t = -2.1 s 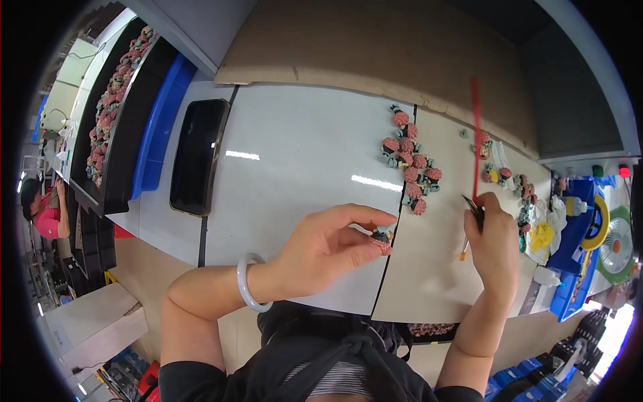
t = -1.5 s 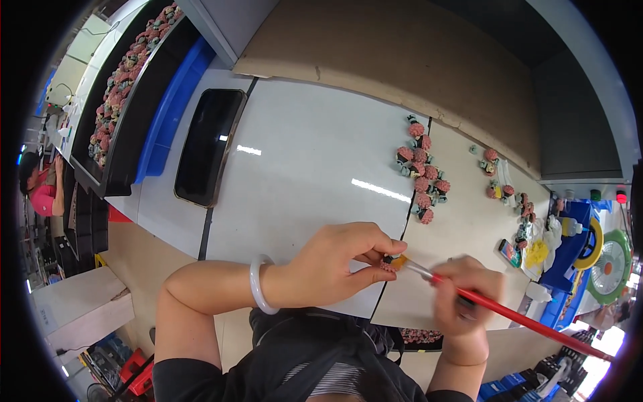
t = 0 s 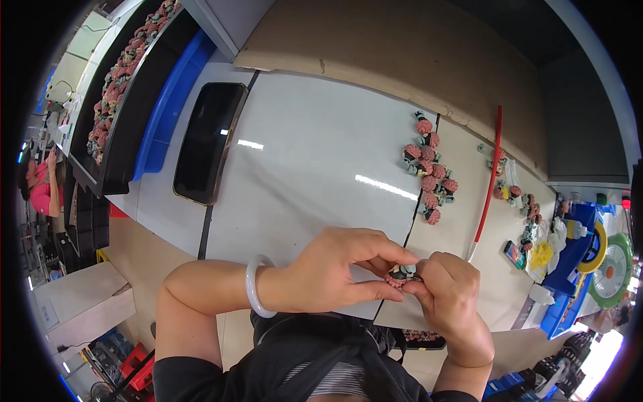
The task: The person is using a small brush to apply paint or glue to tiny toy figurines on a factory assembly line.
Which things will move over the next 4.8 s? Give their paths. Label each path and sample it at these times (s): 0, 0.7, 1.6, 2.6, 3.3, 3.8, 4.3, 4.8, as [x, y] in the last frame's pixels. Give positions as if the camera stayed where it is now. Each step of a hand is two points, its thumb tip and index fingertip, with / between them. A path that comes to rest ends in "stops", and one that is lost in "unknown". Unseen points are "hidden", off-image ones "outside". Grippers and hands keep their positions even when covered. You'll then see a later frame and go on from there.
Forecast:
black craft knife: [420, 278] [417, 281] [429, 286] [413, 288] [414, 291] [413, 291] [412, 291] [412, 284]
left hand: [397, 298]/[412, 260] [396, 303]/[414, 263] [392, 301]/[409, 265] [393, 307]/[411, 268] [388, 305]/[406, 273] [390, 307]/[408, 277] [391, 306]/[408, 276] [388, 292]/[394, 277]
right hand: [394, 288]/[422, 277] [390, 289]/[417, 284] [398, 295]/[430, 286] [390, 296]/[423, 289] [390, 300]/[425, 290] [388, 302]/[425, 290] [388, 302]/[423, 290] [391, 293]/[418, 285]

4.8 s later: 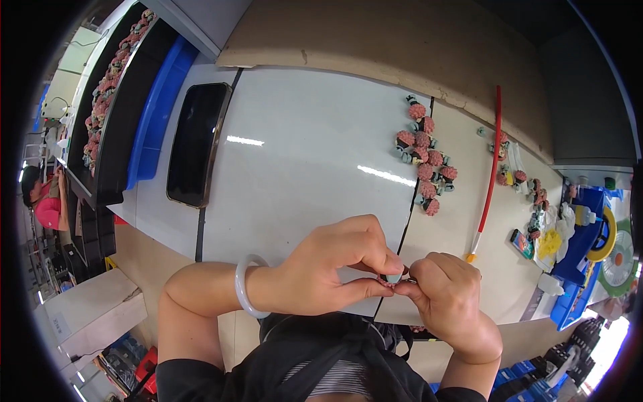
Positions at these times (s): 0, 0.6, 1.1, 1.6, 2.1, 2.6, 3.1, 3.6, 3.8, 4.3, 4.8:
red-handled paintbrush: [493, 175] [493, 175] [493, 175] [493, 175] [493, 175] [539, 207] [530, 295] [493, 175] stops
black craft knife: [411, 280] [409, 278] [408, 273] [418, 273] [409, 277] [513, 238] [482, 290] [505, 223] [466, 248] [451, 272] [446, 268]
pink-haired toy figurine: [392, 278] [393, 277] [393, 275] [388, 267] [390, 275] [387, 262] [391, 267] [381, 249] [398, 247] [400, 250] [391, 244]
left hand: [384, 291]/[389, 274] [382, 290]/[392, 275] [383, 286]/[389, 269] [390, 292]/[402, 252] [391, 304]/[398, 263] [390, 281]/[398, 247] [391, 287]/[396, 259] [382, 277]/[397, 248] [386, 267]/[402, 239] [386, 254]/[399, 245] [385, 245]/[384, 236]
right hand: [389, 290]/[418, 281] [385, 284]/[416, 279] [385, 280]/[414, 276] [394, 279]/[420, 273] [384, 287]/[415, 279] [501, 226]/[508, 221] [458, 251]/[473, 254] [497, 225]/[500, 219] [452, 247]/[452, 237] [400, 263]/[432, 273] [402, 254]/[425, 264]

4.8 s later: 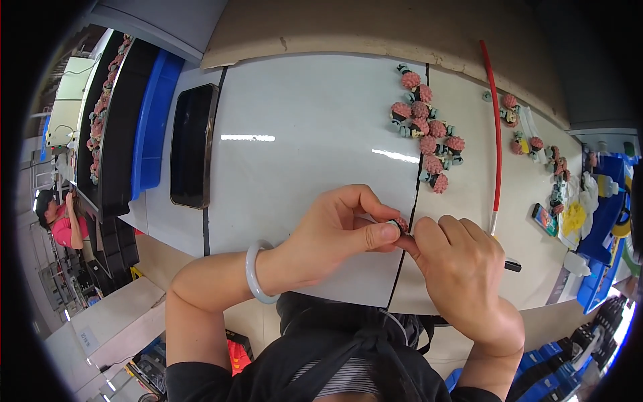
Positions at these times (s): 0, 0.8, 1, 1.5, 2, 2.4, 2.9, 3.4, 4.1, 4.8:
red-handled paintbrush: [498, 144] [498, 144] [498, 144] [498, 144] [498, 144] [498, 144] [498, 144] [498, 144] [498, 144] [554, 197]
black craft knife: [460, 251] [460, 253] [458, 254] [457, 253] [464, 245] [462, 248] [458, 247] [456, 250] [461, 249] [539, 228]
left hand: [388, 229]/[388, 220] [388, 235]/[386, 222] [389, 234]/[384, 222] [389, 233]/[386, 219] [391, 233]/[409, 216] [389, 228]/[399, 221] [387, 226]/[394, 223] [390, 234]/[401, 225] [390, 229]/[403, 224] [396, 256]/[407, 225]
right hand: [411, 238]/[435, 248] [410, 243]/[435, 250] [412, 242]/[436, 250] [412, 240]/[436, 249] [412, 243]/[452, 246] [407, 246]/[439, 250] [409, 245]/[433, 246] [404, 246]/[431, 243] [409, 247]/[435, 248] [523, 211]/[529, 209]

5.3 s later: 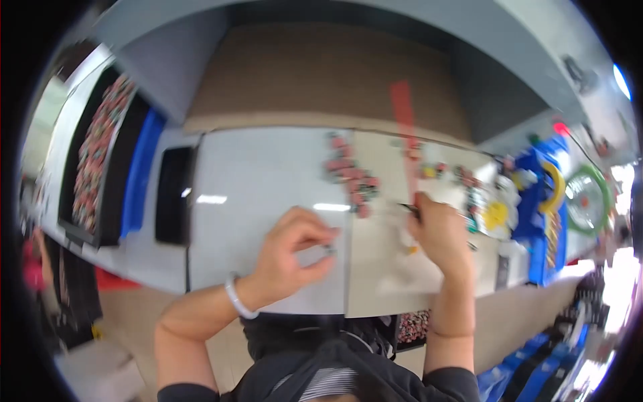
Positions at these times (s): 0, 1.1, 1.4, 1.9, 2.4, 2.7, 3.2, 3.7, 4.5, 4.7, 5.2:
red-handled paintbrush: [410, 171] [397, 180] stops
black craft knife: [420, 213] [540, 264] [511, 264] [377, 256] [371, 270] [404, 268] [575, 264] [517, 236] [385, 252] [387, 259] [384, 261]
pink-haired toy figurine: [328, 246] [322, 250] [312, 248] [329, 255] [331, 275] hidden hidden hidden hidden hidden hidden
yellow toy figurine: hidden [546, 240] [550, 242] [341, 257] [331, 265] [325, 296] hidden hidden hidden hidden hidden
pink-haired toy figurine: [337, 142] [337, 142] [337, 142] [337, 142] [337, 142] [337, 142] [337, 142] [341, 181] [348, 254] [349, 261] [350, 260]
left hand: [329, 263]/[328, 240] [319, 264]/[319, 238] [311, 263]/[309, 233] [328, 268]/[336, 242] [328, 289]/[337, 227] [317, 306]/[333, 241] [325, 270]/[339, 240] [314, 156]/[337, 141] [333, 249]/[335, 238] [335, 258]/[336, 242] [335, 262]/[338, 231]
right hand: [410, 213]/[419, 209] [539, 238]/[542, 233] [547, 246]/[550, 238] [347, 260]/[348, 226] [333, 270]/[338, 258] [329, 305]/[320, 290] [571, 250]/[575, 249] [500, 224]/[518, 184] [340, 271]/[344, 235] [343, 278]/[345, 242] [342, 276]/[344, 240]

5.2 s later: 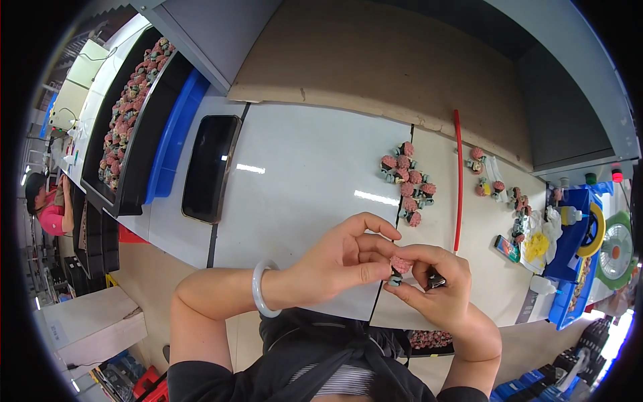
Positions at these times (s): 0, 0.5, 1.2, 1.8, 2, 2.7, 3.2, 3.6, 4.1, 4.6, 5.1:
black craft knife: [435, 279] [437, 276] [411, 278] [406, 281] [408, 280] [409, 285] [411, 282] [410, 283] [409, 285] [407, 287] [464, 230]
pink-haired toy figurine: [399, 269] [401, 264] [392, 271] [391, 273] [393, 272] [394, 275] [398, 276] [397, 276] [397, 277] [394, 278] [389, 257]
left hand: [387, 272]/[396, 237] [386, 280]/[394, 235] [383, 294]/[390, 257] [383, 296]/[387, 263] [383, 297]/[389, 262] [384, 300]/[388, 265] [388, 297]/[399, 268] [386, 300]/[397, 268] [386, 300]/[398, 268] [386, 299]/[398, 268] [387, 280]/[388, 250]
right hand: [388, 285]/[400, 249] [389, 287]/[400, 247] [390, 285]/[412, 266] [388, 290]/[410, 273] [388, 289]/[412, 273] [383, 295]/[411, 278] [388, 296]/[412, 282] [388, 295]/[414, 283] [388, 297]/[412, 284] [388, 296]/[415, 285] [456, 231]/[471, 226]

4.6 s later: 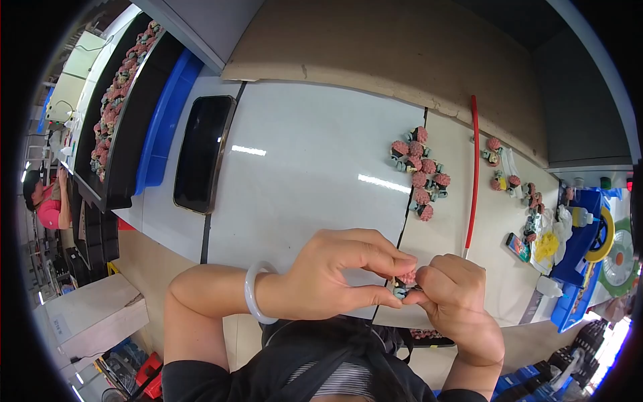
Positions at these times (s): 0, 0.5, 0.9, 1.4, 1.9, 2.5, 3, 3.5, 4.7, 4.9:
red-handled paintbrush: [475, 182] [475, 189] [523, 306] [477, 186] stops
black craft knife: [416, 288] [477, 226] [486, 296] [497, 217] [434, 265] [430, 274] [426, 278] stops
pink-haired toy figurine: [404, 281] [399, 256] [393, 257] [409, 257] [407, 259] [412, 273] stops
left hand: [393, 303]/[408, 271] [396, 282]/[398, 249] [391, 275]/[385, 251] [396, 275]/[421, 245] [399, 268]/[412, 251] [400, 292]/[424, 255] stops
right hand: [395, 299]/[425, 286] [468, 226]/[484, 222] [471, 259]/[485, 260] [486, 221]/[494, 220] [411, 270]/[432, 261] [400, 292]/[433, 275] [398, 289]/[431, 277] [397, 293]/[431, 280] [395, 300]/[437, 278] [395, 299]/[436, 280]

